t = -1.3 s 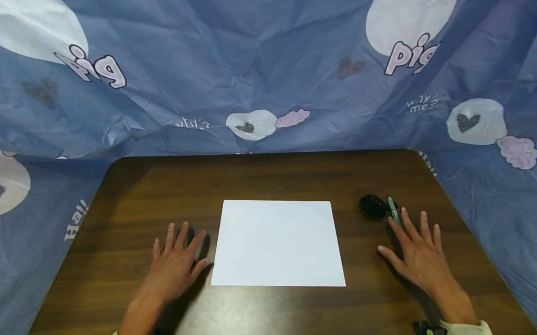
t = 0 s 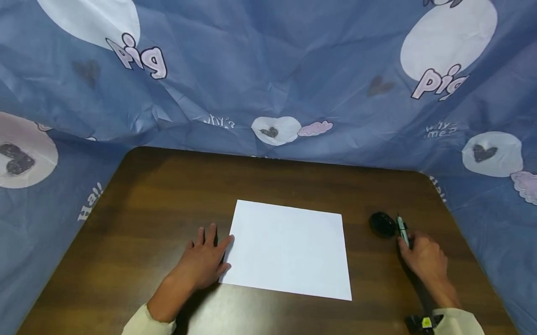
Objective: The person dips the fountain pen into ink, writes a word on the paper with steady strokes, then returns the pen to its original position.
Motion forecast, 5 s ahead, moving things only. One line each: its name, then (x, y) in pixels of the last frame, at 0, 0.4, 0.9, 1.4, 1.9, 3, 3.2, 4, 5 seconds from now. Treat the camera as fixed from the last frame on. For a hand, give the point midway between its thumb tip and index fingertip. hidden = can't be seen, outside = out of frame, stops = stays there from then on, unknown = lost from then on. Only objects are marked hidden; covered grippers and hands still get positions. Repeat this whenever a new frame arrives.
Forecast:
mint green fountain pen: (404, 233) (403, 232) (415, 226) (425, 225) (431, 226) (427, 230) (429, 229) (421, 232) (419, 240)
right hand: (395, 236) (395, 234) (408, 225) (416, 217) (420, 218) (414, 220) (415, 220) (404, 220) (400, 222)

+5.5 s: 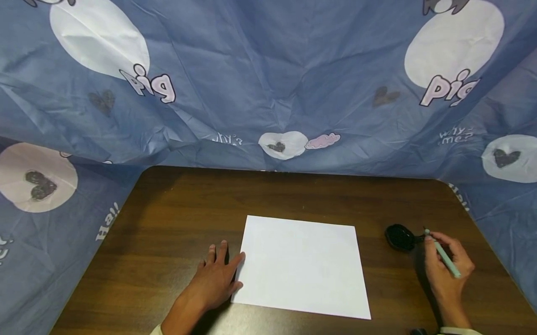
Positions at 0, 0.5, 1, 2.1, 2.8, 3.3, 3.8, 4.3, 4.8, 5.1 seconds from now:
mint green fountain pen: (442, 254) (435, 251) (439, 254) (435, 253) (425, 250) (424, 251) (427, 252) stops
right hand: (421, 232) (417, 232) (415, 235) (410, 236) (400, 237) (400, 238) (403, 237) stops

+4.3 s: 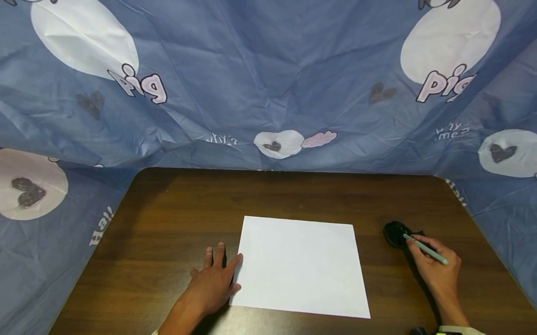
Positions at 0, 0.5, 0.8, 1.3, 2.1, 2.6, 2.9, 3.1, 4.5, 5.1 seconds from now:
mint green fountain pen: (425, 248) (428, 247) (428, 247) (420, 242) (400, 234) (383, 236) (375, 239) (369, 238) (327, 238) (308, 239)
right hand: (401, 234) (403, 231) (402, 231) (397, 227) (378, 221) (361, 223) (353, 226) (348, 227) (308, 229) (290, 231)

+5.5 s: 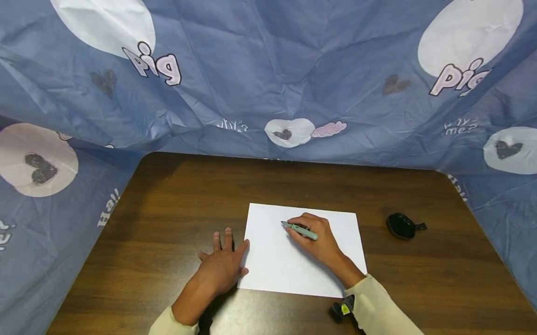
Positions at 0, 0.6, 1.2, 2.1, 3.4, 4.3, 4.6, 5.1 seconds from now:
mint green fountain pen: (300, 230) (290, 230) (287, 232) (289, 231) (303, 231) (342, 234) (348, 233) (348, 233)
right hand: (284, 223) (275, 226) (273, 227) (274, 227) (287, 226) (323, 228) (328, 229) (329, 228)

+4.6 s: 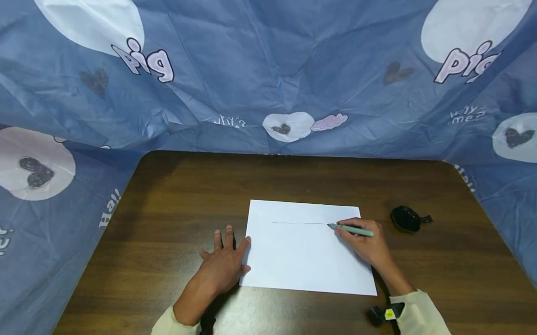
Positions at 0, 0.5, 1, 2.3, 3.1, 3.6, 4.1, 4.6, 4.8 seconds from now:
mint green fountain pen: (351, 229) (351, 228) (351, 229) (318, 222) (317, 221) (317, 223) (317, 225) (316, 230) (316, 234)
right hand: (330, 225) (331, 224) (330, 224) (303, 216) (301, 215) (302, 216) (302, 219) (301, 223) (300, 226)

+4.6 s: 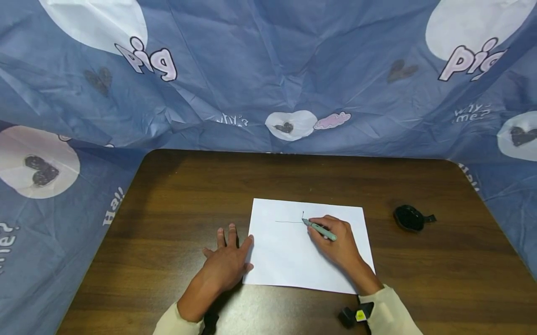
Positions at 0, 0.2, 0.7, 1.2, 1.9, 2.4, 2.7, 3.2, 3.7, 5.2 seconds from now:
mint green fountain pen: (319, 229) (319, 233) (317, 239) (310, 248) (294, 266) (293, 267) (292, 269) (297, 263) (309, 246) (316, 239)
right hand: (304, 222) (302, 225) (300, 231) (294, 241) (279, 256) (278, 258) (276, 259) (280, 251) (293, 235) (301, 229)

